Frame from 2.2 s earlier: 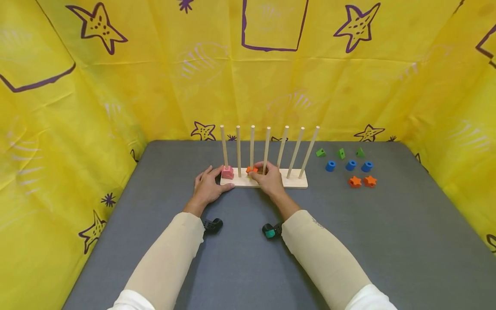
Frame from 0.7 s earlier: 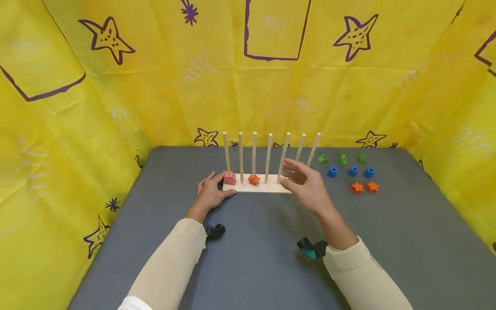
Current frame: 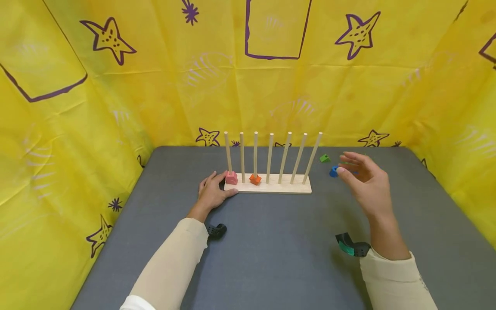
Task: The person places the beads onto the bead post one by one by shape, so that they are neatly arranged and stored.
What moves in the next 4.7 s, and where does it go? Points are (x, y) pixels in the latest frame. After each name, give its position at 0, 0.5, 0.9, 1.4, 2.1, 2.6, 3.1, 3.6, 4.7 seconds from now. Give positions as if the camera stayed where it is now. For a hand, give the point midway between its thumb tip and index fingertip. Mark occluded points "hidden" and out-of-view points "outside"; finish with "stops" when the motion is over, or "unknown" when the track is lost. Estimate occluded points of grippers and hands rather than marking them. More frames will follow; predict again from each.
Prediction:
orange star bead: (359, 187) (359, 187) (359, 187) (359, 187) (358, 188) (358, 186) (357, 186) (360, 172) (331, 128)
right hand: (341, 162) (367, 163) (367, 172) (364, 178) (362, 182) (364, 186) (361, 186) (361, 172) (330, 128)

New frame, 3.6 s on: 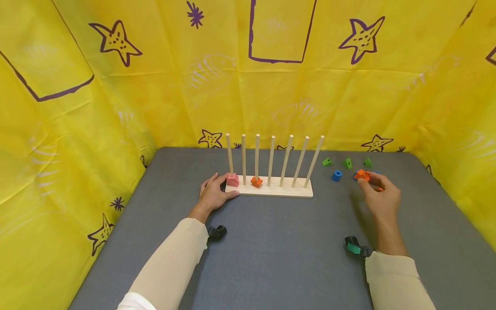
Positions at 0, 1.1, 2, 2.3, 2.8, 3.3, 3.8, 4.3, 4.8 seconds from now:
orange star bead: (362, 177) (332, 131) (270, 125) (262, 126) (257, 134) (258, 141) (258, 150) (257, 164) (257, 173)
right hand: (364, 177) (332, 131) (268, 125) (260, 126) (254, 132) (252, 137) (252, 147) (251, 162) (251, 170)

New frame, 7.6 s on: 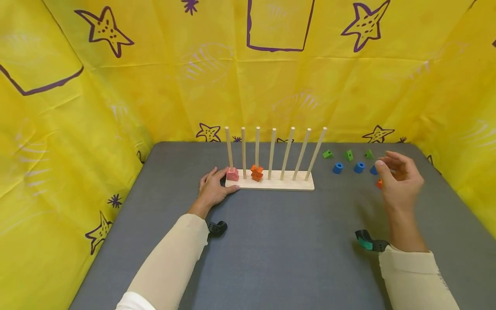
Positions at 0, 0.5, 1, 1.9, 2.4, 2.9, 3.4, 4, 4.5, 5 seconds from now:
orange star bead: (380, 183) (380, 183) (380, 183) (382, 184) (381, 183) (386, 175) (384, 164) (369, 147) (337, 130) (300, 118)
right hand: (382, 157) (395, 164) (397, 170) (388, 181) (380, 181) (387, 171) (383, 160) (366, 145) (333, 127) (296, 115)

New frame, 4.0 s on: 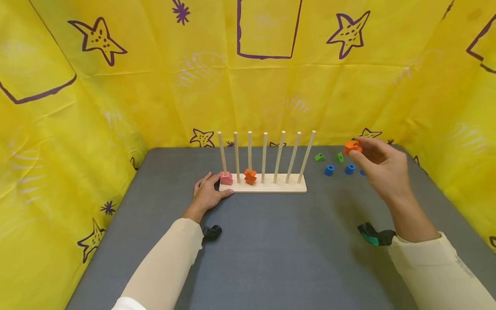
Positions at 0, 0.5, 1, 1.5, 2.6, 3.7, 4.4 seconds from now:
orange star bead: (353, 147) (321, 132) (288, 121) (260, 120) (250, 131) (249, 151) (250, 163)
right hand: (353, 146) (320, 130) (286, 119) (256, 118) (246, 128) (247, 147) (247, 160)

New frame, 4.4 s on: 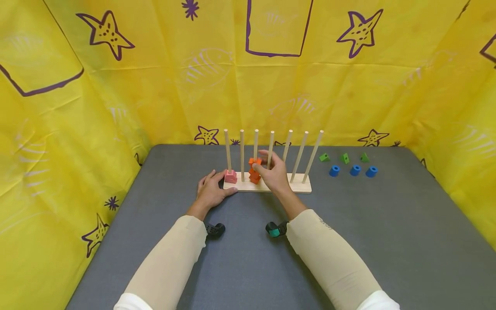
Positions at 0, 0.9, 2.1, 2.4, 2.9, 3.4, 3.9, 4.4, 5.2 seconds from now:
blue cylinder bead: (335, 171) (335, 171) (335, 171) (335, 171) (335, 171) (336, 170) (336, 170) (340, 164) (339, 134)
right hand: (252, 158) (264, 166) (334, 150) (343, 150) (338, 157) (336, 166) (333, 169) (336, 162) (333, 132)

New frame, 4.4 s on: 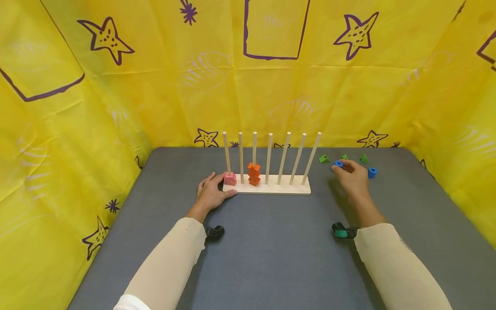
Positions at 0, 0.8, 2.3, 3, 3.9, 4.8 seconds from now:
blue cylinder bead: (338, 165) (334, 136) (291, 128) (289, 137) (285, 153) (281, 171)
right hand: (335, 163) (330, 134) (286, 125) (285, 131) (281, 152) (278, 172)

